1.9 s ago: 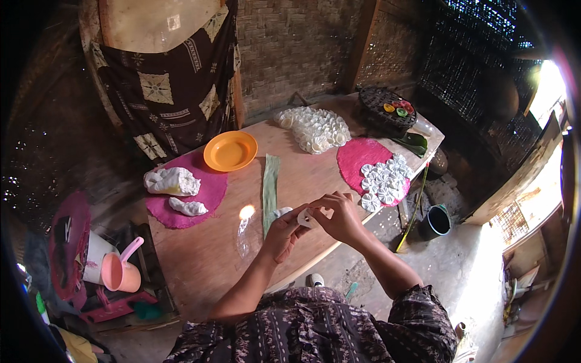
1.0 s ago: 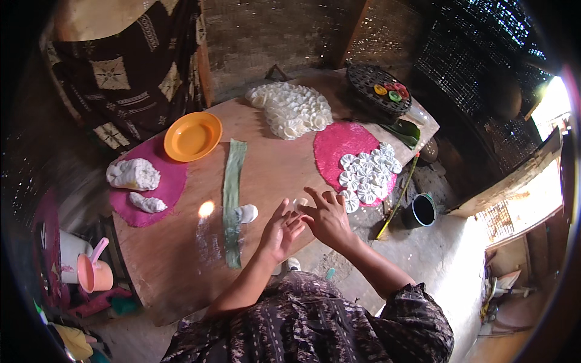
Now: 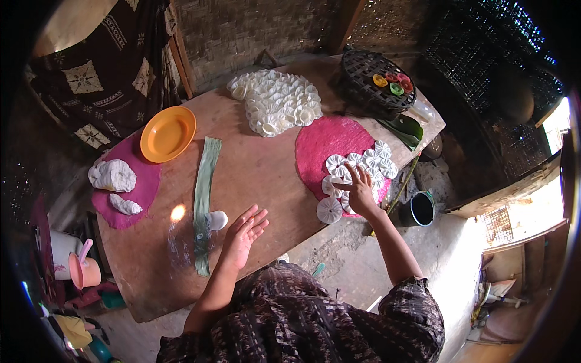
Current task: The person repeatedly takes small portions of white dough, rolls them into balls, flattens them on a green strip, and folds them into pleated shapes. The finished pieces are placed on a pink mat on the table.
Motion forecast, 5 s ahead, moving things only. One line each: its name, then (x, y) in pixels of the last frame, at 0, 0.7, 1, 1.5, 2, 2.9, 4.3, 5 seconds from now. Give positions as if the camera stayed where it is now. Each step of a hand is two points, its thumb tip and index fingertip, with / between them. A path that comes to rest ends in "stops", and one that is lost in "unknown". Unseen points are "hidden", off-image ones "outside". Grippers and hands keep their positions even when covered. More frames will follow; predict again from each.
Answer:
small white dough ring: (340, 182) (288, 189) (243, 209) (174, 239) (159, 233) (133, 221) (223, 191) (207, 175)
pleated white dough flower: (339, 183) (277, 199) (223, 229) (146, 266) (127, 256) (102, 240) (191, 200) (177, 172)
left hand: (251, 218)/(256, 207) (250, 190)/(260, 181) (208, 205)/(226, 200) (152, 244)/(162, 226) (108, 281)/(83, 260) unknown
right hand: (354, 193)/(334, 185) (315, 190)/(295, 185) (267, 212)/(242, 205) (182, 233)/(171, 212) (127, 254)/(116, 230) (136, 229)/(126, 198) (242, 197)/(220, 190) (221, 173)/(212, 163)

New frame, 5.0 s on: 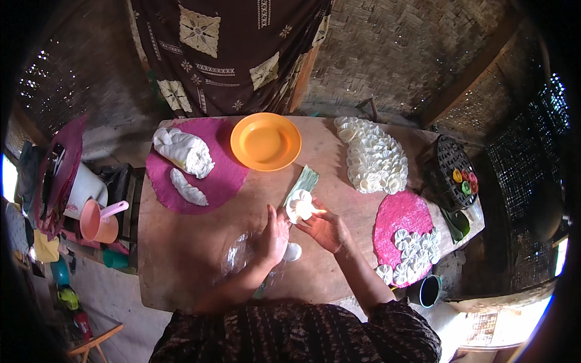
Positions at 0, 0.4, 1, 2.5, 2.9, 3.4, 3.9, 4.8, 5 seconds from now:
green leaf strip: (290, 205) (290, 205) (290, 205) (290, 205) (284, 228) (286, 228) (277, 234) stops
clear plastic sheet: (240, 254) (240, 254) (240, 254) (262, 245) (260, 248) (265, 230) (293, 204) (244, 246) (244, 246)
small white dough lump: (291, 252) (291, 252) (291, 252) (283, 267) (283, 255) (292, 238) (303, 200) hidden hidden
small white dough ring: (300, 207) (329, 194) (355, 131) hidden hidden hidden hidden hidden hidden
pleated white dough flower: (300, 206) (328, 194) (354, 132) hidden hidden hidden hidden hidden hidden
left hand: (266, 204)/(296, 199) (298, 227)/(288, 197) (239, 220)/(229, 198) (226, 220)/(238, 225) (260, 307)/(265, 288) (262, 311)/(267, 293) (263, 289)/(265, 273) (294, 262)/(297, 257) (278, 240)/(285, 244)
right hand: (320, 213)/(309, 197) (331, 183)/(338, 162) (352, 141)/(359, 120) (282, 274)/(279, 254) (271, 261)/(283, 246) (282, 235)/(294, 221) (292, 194)/(307, 180) (309, 256)/(309, 255) (315, 253)/(323, 253)

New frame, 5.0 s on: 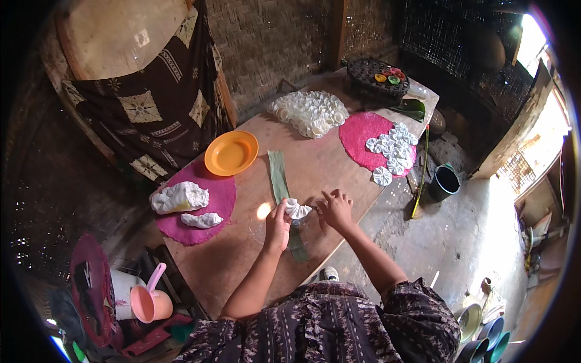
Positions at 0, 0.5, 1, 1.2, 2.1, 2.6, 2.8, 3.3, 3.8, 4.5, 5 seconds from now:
small white dough ring: (297, 210) (313, 203) (324, 223) (324, 226) (395, 171) (369, 169) (349, 183) (319, 197) (299, 190) (302, 163) (290, 110)
pleated white dough flower: (382, 176) (382, 176) (382, 176) (382, 176) (382, 176) (368, 170) (345, 186) (318, 198) (298, 189) (302, 164) (290, 110)
left hand: (284, 202)/(292, 202) (314, 208)/(314, 203) (328, 225)/(324, 203) (316, 219)/(314, 207) (283, 223)/(292, 216) (321, 185)/(325, 184) (322, 174)/(328, 179) (305, 186)/(305, 187) (302, 195)/(281, 177) (294, 188)/(271, 174) (291, 187)/(278, 174)
right hand: (319, 196)/(325, 193) (322, 207)/(320, 196) (328, 224)/(333, 216) (339, 220)/(326, 212) (399, 184)/(389, 173) (385, 179)/(373, 173) (372, 192)/(354, 184) (343, 203)/(322, 191) (320, 196)/(307, 177) (300, 160)/(293, 141) (294, 116)/(291, 100)

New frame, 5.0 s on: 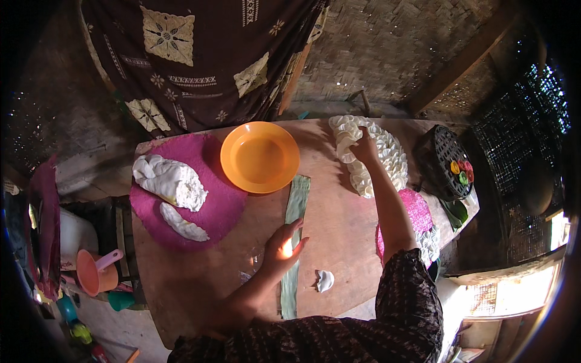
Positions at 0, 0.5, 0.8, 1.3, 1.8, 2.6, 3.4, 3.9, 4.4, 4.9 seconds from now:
small white dough lump: (324, 280) (324, 280) (339, 263) (203, 228) (200, 231) (318, 268) (209, 263) (211, 223) (224, 260) hidden
left hand: (305, 240)/(301, 220) (299, 235)/(297, 225) (248, 218)/(243, 208) (199, 230)/(195, 212) (211, 225)/(211, 210) (211, 258)/(217, 235) (174, 246)/(204, 245) (176, 215)/(200, 203) (157, 240)/(197, 237) outside/(311, 317)
right hand: (353, 147)/(360, 126) (326, 262)/(331, 248) (329, 266)/(334, 254) (205, 231)/(205, 210) (199, 235)/(208, 223) (332, 253)/(328, 249) (262, 190)/(269, 175) (225, 262)/(223, 232) (223, 341)/(214, 299) outside

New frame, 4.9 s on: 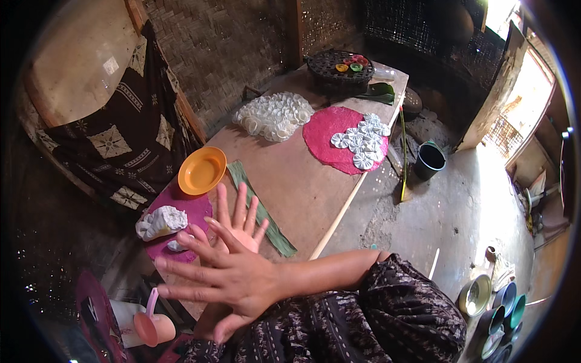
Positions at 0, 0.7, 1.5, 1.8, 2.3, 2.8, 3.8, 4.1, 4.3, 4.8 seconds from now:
green leaf strip: (260, 211) (260, 211) (269, 207) stops
clear plastic sheet: hidden hidden (278, 207) (256, 255) (277, 231) (276, 231) (247, 199) (267, 206) (274, 204) (272, 212)
small white dough lump: hidden hidden (270, 264) (268, 249) (283, 228) (284, 221) (262, 186) (281, 209) (292, 204) (292, 210)
small white dough ring: hidden hidden hidden hidden hidden hidden hidden (264, 226) (270, 233) (253, 222)
left hand: (185, 240)/(222, 193) (222, 262)/(243, 261) (266, 238)/(287, 238) (254, 226)/(277, 221) (299, 265)/(294, 252) (302, 270)/(296, 258) (243, 215)/(254, 208) (267, 225)/(267, 220) (259, 227)/(263, 224) (241, 226)/(247, 219)
right hand: (218, 334)/(165, 273) (244, 339)/(197, 302) (259, 189)/(258, 192) (260, 241)/(269, 227) (276, 226)/(280, 211) (284, 235)/(284, 206) (253, 190)/(259, 179) (272, 209)/(283, 200) (283, 206)/(286, 200) (268, 213)/(264, 217)

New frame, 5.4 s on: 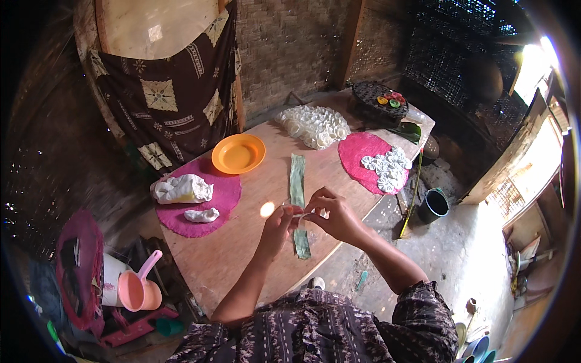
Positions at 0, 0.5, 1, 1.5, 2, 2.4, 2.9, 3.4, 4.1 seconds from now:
small white dough ring: (303, 215) (320, 201) (367, 186) (388, 160) (365, 150) (329, 184) (310, 191) (307, 159) (299, 131)
pleated white dough flower: hidden hidden hidden (387, 160) (362, 151) (328, 187) (309, 192) (306, 161) (299, 132)
left hand: (294, 212)/(300, 209) (314, 208)/(318, 200) (319, 219)/(314, 207) (302, 202)/(301, 195) (317, 163)/(315, 162) (302, 174)/(307, 181) (278, 187)/(292, 184) (307, 188)/(285, 173) (316, 209)/(309, 197)
right hand: (308, 216)/(307, 209) (337, 210)/(323, 197) (370, 193)/(365, 188) (390, 173)/(380, 164) (378, 163)/(367, 155) (344, 197)/(327, 187) (320, 187)/(313, 173) (311, 156)/(306, 138) (305, 136)/(301, 120)

